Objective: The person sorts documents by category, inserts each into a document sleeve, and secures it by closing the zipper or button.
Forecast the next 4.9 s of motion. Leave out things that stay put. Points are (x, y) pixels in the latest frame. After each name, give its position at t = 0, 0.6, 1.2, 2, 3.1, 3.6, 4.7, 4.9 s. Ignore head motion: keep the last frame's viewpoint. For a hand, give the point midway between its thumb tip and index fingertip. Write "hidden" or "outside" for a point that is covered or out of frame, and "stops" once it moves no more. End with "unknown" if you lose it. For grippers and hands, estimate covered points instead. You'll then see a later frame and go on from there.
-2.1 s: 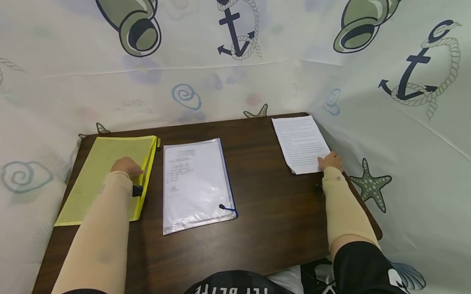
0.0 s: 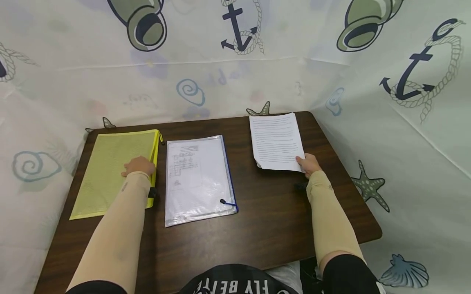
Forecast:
yellow zipper document sleeve: (119, 171) (119, 169) (118, 168) (124, 163) (134, 164) stops
printed white paper sheets: (277, 142) (270, 142) (262, 142) (249, 144) (233, 144) (233, 145) (212, 152) (215, 151)
left hand: (140, 165) (140, 162) (138, 161) (142, 154) (153, 153) (154, 153) stops
right hand: (291, 156) (284, 156) (275, 156) (265, 156) (251, 156) (249, 157) (231, 159) (232, 159)

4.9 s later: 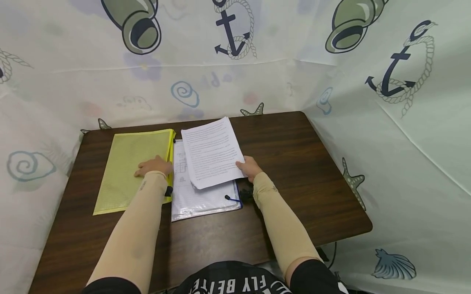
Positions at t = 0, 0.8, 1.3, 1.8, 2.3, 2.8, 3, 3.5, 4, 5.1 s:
printed white paper sheets: (213, 153) (208, 154) (205, 155) (204, 155) (199, 150) (192, 154) (193, 154) (193, 155) (191, 157) (183, 160)
left hand: (156, 159) (155, 159) (156, 157) (156, 157) (157, 156) (154, 157) (159, 159) (165, 172) stops
right hand: (230, 160) (226, 159) (224, 159) (223, 156) (217, 154) (209, 162) (209, 162) (209, 163) (205, 167) (199, 169)

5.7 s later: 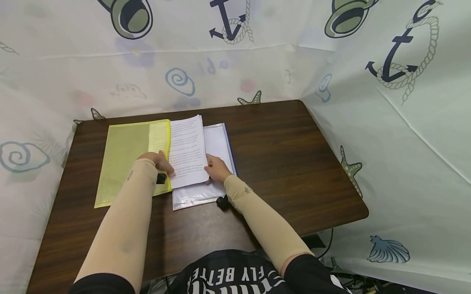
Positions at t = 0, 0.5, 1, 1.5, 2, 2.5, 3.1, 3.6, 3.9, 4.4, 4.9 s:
printed white paper sheets: (177, 154) (171, 154) (170, 153) (168, 154) (167, 153) (166, 154) (162, 155) (158, 154) stops
left hand: (160, 161) (159, 160) (161, 156) (161, 156) (161, 155) (162, 155) (164, 155) stops
right hand: (199, 160) (193, 161) (191, 159) (191, 159) (189, 158) (189, 158) (185, 159) (182, 159) stops

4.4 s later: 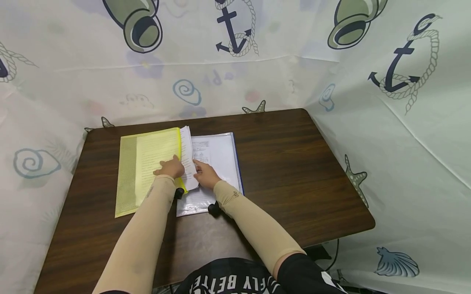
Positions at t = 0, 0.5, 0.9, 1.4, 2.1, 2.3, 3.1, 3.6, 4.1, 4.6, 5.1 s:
printed white paper sheets: (165, 163) (162, 164) (161, 165) (159, 166) (156, 167) (156, 167) (155, 168) (153, 172) stops
left hand: (171, 159) (172, 159) (173, 158) (174, 159) (176, 159) (177, 159) (180, 171) stops
right hand: (187, 167) (186, 167) (185, 167) (184, 168) (180, 173) (180, 172) (187, 150) (182, 137) (179, 135) (183, 126) (178, 132)

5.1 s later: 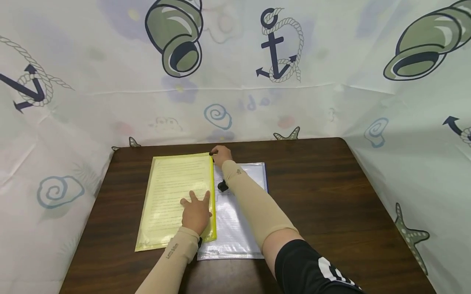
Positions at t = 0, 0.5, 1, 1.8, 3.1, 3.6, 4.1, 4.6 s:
clear document sleeve with blue zipper: (235, 209) (235, 209) (235, 209) (235, 209) (235, 209) (245, 213) (250, 215) (251, 215)
left hand: (205, 202) (206, 201) (204, 188) (206, 157) stops
right hand: (205, 153) (203, 165) (208, 169) (210, 170) (213, 176) (213, 181) (216, 184) (217, 186)

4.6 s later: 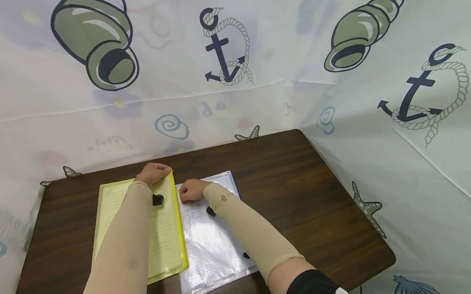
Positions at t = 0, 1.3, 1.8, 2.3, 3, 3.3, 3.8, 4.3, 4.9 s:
clear document sleeve with blue zipper: (214, 229) (214, 228) (216, 227) (217, 228) (219, 229) (220, 228) (220, 228) (223, 230) (224, 231)
right hand: (178, 200) (180, 204) (180, 206) (182, 207) (184, 209) (186, 213) (185, 212) (188, 218) (189, 217)

